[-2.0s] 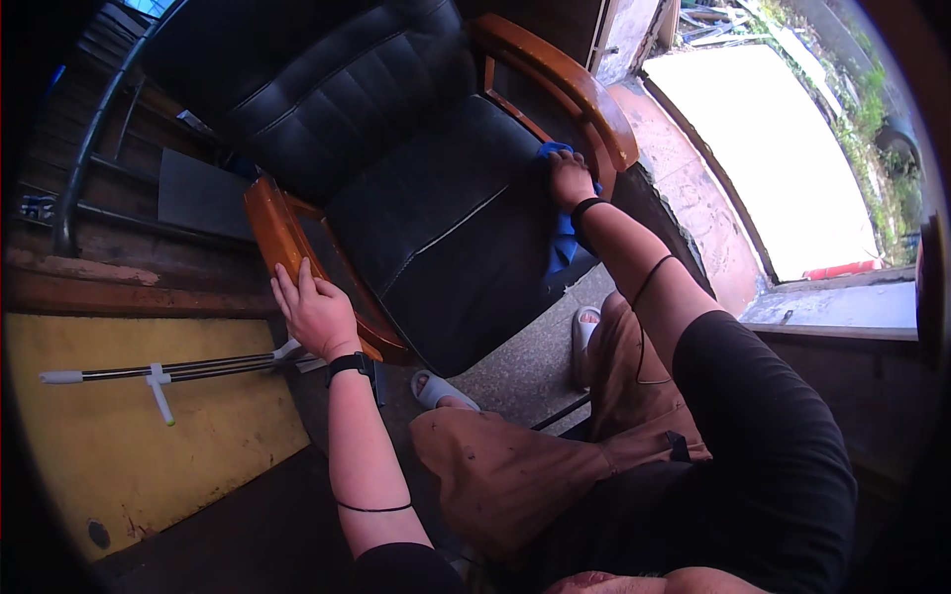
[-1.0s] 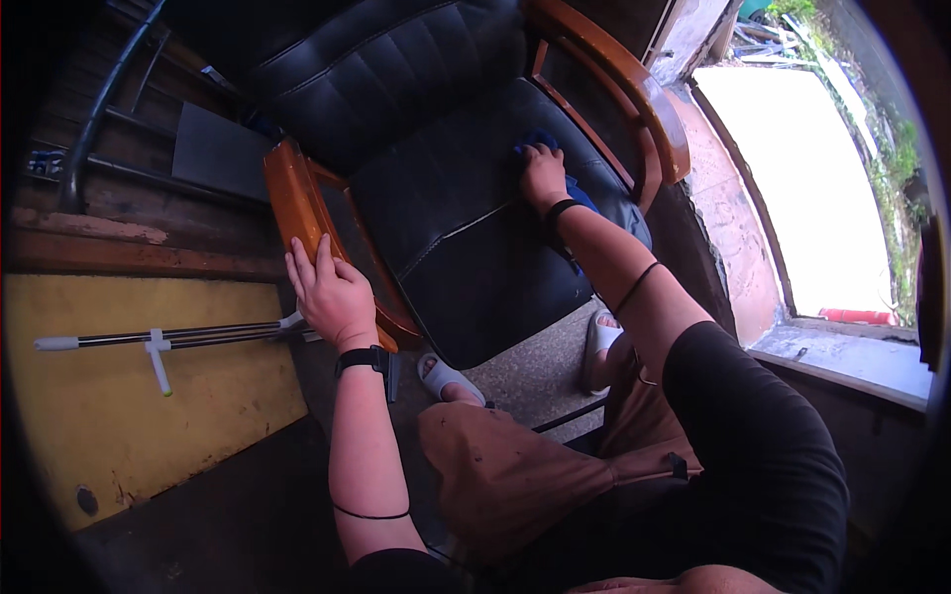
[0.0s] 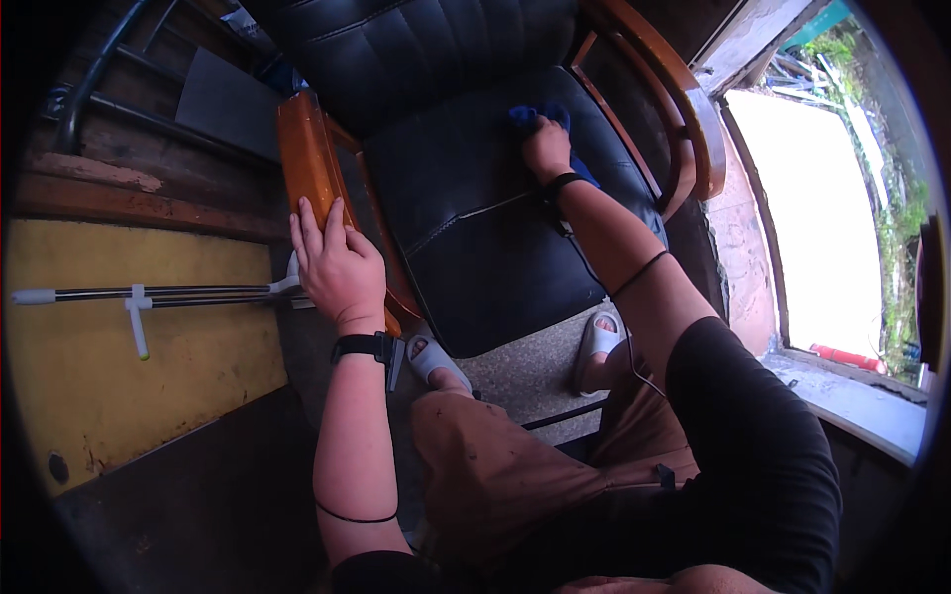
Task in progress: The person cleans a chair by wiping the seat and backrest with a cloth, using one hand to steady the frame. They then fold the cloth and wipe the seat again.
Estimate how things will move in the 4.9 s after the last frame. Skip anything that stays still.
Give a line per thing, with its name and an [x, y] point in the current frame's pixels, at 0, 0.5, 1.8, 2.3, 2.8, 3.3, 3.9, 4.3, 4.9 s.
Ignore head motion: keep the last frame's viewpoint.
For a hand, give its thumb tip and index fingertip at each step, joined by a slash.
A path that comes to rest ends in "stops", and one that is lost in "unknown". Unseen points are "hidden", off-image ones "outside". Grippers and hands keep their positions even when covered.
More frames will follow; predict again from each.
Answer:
blue cleaning cloth: [547, 131] [457, 180] [641, 95] [574, 124] [618, 222] [692, 130] [685, 97] [687, 99] [709, 165]
left hand: [343, 230]/[338, 203] [350, 226]/[350, 197] [347, 231]/[349, 208] [342, 228]/[346, 210] [352, 223]/[355, 206] [357, 219]/[355, 197] [348, 215]/[317, 186] [343, 232]/[308, 194] [356, 246]/[312, 224]
right hand: [534, 131]/[532, 122] [424, 199]/[410, 194] [602, 78]/[604, 80] [539, 148]/[536, 140] [598, 227]/[598, 233] [700, 98]/[703, 99] [695, 98]/[697, 95] [695, 110]/[696, 105] [721, 170]/[724, 160]

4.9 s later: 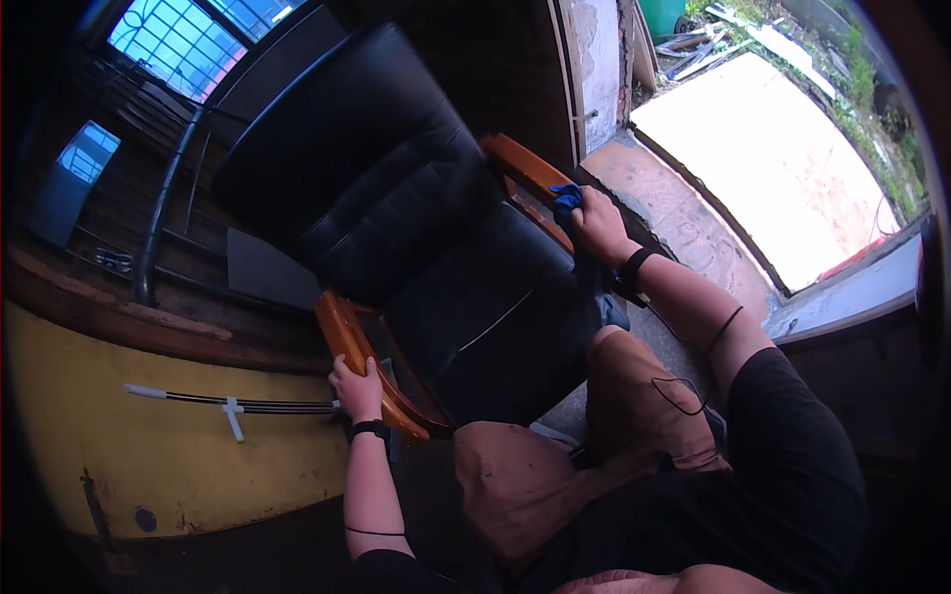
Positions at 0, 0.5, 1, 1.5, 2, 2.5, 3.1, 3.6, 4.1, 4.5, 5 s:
blue cleaning cloth: [569, 211] [442, 106] [496, 202] [437, 181] [454, 196] [462, 206] [493, 228] [389, 220] [425, 256] [380, 242] [357, 279]
left hand: [370, 363]/[339, 355] [359, 352]/[326, 344] [360, 352]/[326, 341] [357, 359]/[323, 347] [355, 365]/[322, 353] [357, 363]/[324, 350] [361, 360]/[326, 346] [361, 355]/[325, 343] [363, 353]/[328, 341] [364, 354]/[327, 343] [363, 361]/[326, 350]
right hand: [577, 209]/[581, 199] [441, 78]/[436, 61] [481, 217]/[470, 212] [449, 116]/[454, 99] [461, 190]/[454, 180] [468, 182]/[472, 167] [462, 243]/[458, 234] [408, 201]/[397, 192] [427, 242]/[420, 233] [360, 257]/[346, 248] [362, 279]/[348, 269]

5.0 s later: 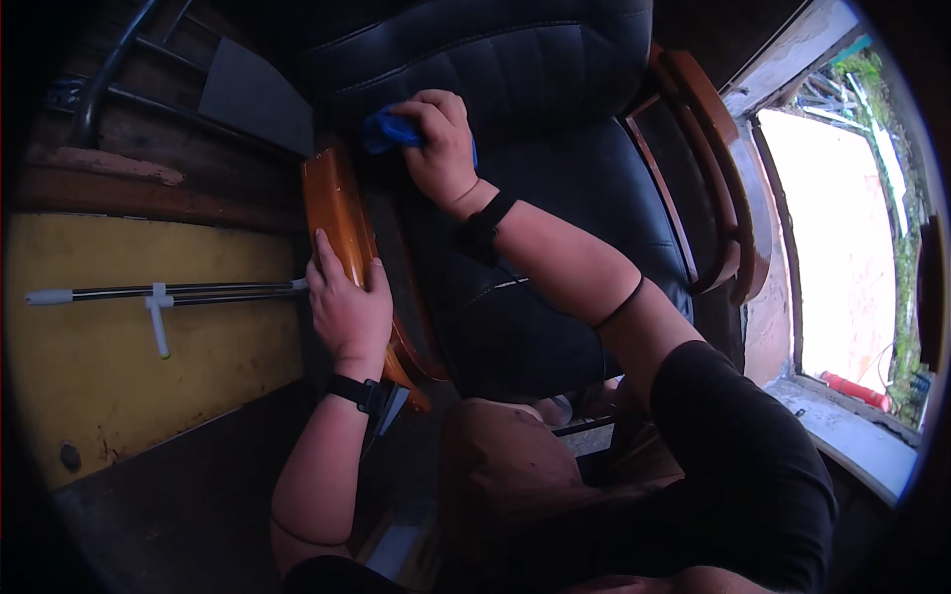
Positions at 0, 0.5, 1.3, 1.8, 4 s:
blue cleaning cloth: [404, 131] [423, 183] [524, 144] [614, 51] [604, 135]
right hand: [410, 133]/[395, 111] [439, 156]/[432, 146] [540, 108]/[538, 93] [607, 43]/[609, 29] [586, 126]/[595, 125]

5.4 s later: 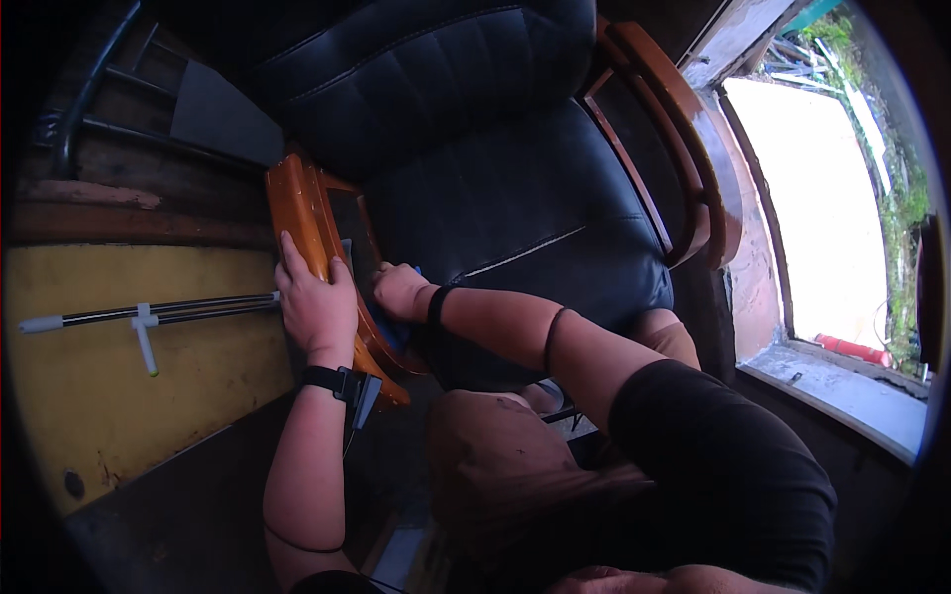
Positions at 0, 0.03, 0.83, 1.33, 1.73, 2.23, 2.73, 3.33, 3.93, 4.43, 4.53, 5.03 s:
blue cleaning cloth: [395, 304] [395, 305] [573, 131] [550, 139] [549, 135] [563, 130] [549, 147] [557, 151] [508, 172] stops
left hand: [334, 256]/[284, 229] [332, 258]/[281, 232] [330, 260]/[282, 233] [329, 262]/[279, 234] [329, 264]/[281, 236] [331, 258]/[282, 230] [332, 247]/[281, 232] [330, 123]/[342, 115] [291, 129]/[305, 117] [296, 125]/[308, 113] stops
right hand: [389, 295]/[383, 280] [388, 301]/[380, 286] [551, 148]/[554, 129] [512, 172]/[505, 169] [513, 162]/[510, 158] [514, 147]/[514, 146] [517, 184]/[506, 181] [513, 186]/[504, 180] [432, 219]/[419, 217] [436, 227]/[422, 225] stops

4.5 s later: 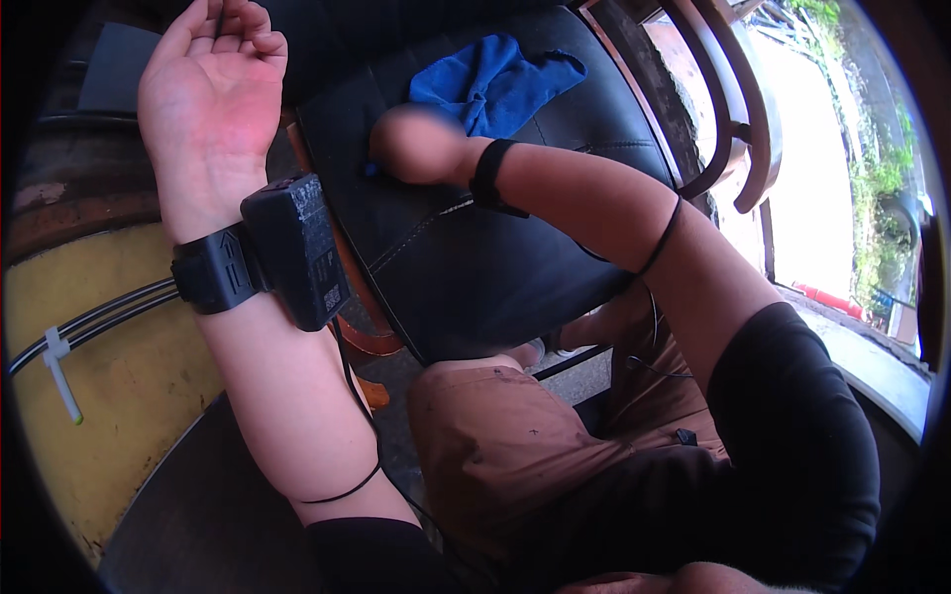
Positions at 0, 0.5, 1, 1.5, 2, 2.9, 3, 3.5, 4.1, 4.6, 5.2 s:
blue cleaning cloth: [484, 86] [489, 86] [479, 93] [458, 83] [457, 110] [474, 159] [507, 127] [591, 191] [630, 159] [574, 111] [565, 50]
left hand: [201, 14]/outside [203, 10]/outside [201, 13]/[219, 1] [185, 20]/[199, 2] [182, 29]/[193, 12] [186, 10]/[202, 2] [194, 12]/[211, 4] outside [264, 184]/[185, 153] [233, 198]/[191, 144] [222, 209]/[187, 149]
right hand: [393, 157]/[371, 154] [395, 158]/[377, 159] [385, 179]/[372, 177] [319, 117]/[314, 110] [321, 142]/[312, 136] [393, 233]/[377, 222] [421, 172]/[404, 160] [504, 193]/[497, 178] [608, 156]/[629, 105] [580, 105]/[572, 79] [571, 28]/[564, 25]

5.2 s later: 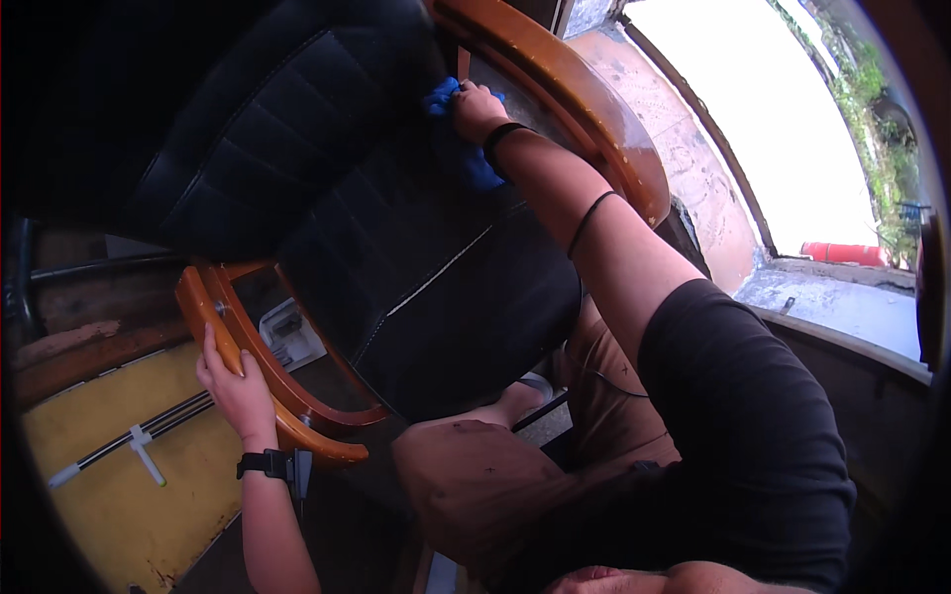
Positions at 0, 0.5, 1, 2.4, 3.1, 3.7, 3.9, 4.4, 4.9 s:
blue cleaning cloth: [464, 126] [513, 188] [453, 114] [383, 191] [366, 85] [371, 24] [382, 41] [424, 221] [512, 276]
left hand: [238, 353]/[205, 323] [241, 348]/[208, 319] [242, 356]/[206, 326] [242, 352]/[206, 322] [244, 356]/[208, 328] [246, 347]/[211, 317] [245, 352]/[209, 323] [245, 340]/[210, 313] [374, 351]/[308, 312]
right hand: [459, 105]/[457, 102] [504, 158]/[503, 156] [435, 102]/[441, 101] [359, 231]/[360, 204] [383, 82]/[357, 68] outside [403, 44]/[389, 23] [449, 252]/[439, 244] [500, 311]/[502, 283]

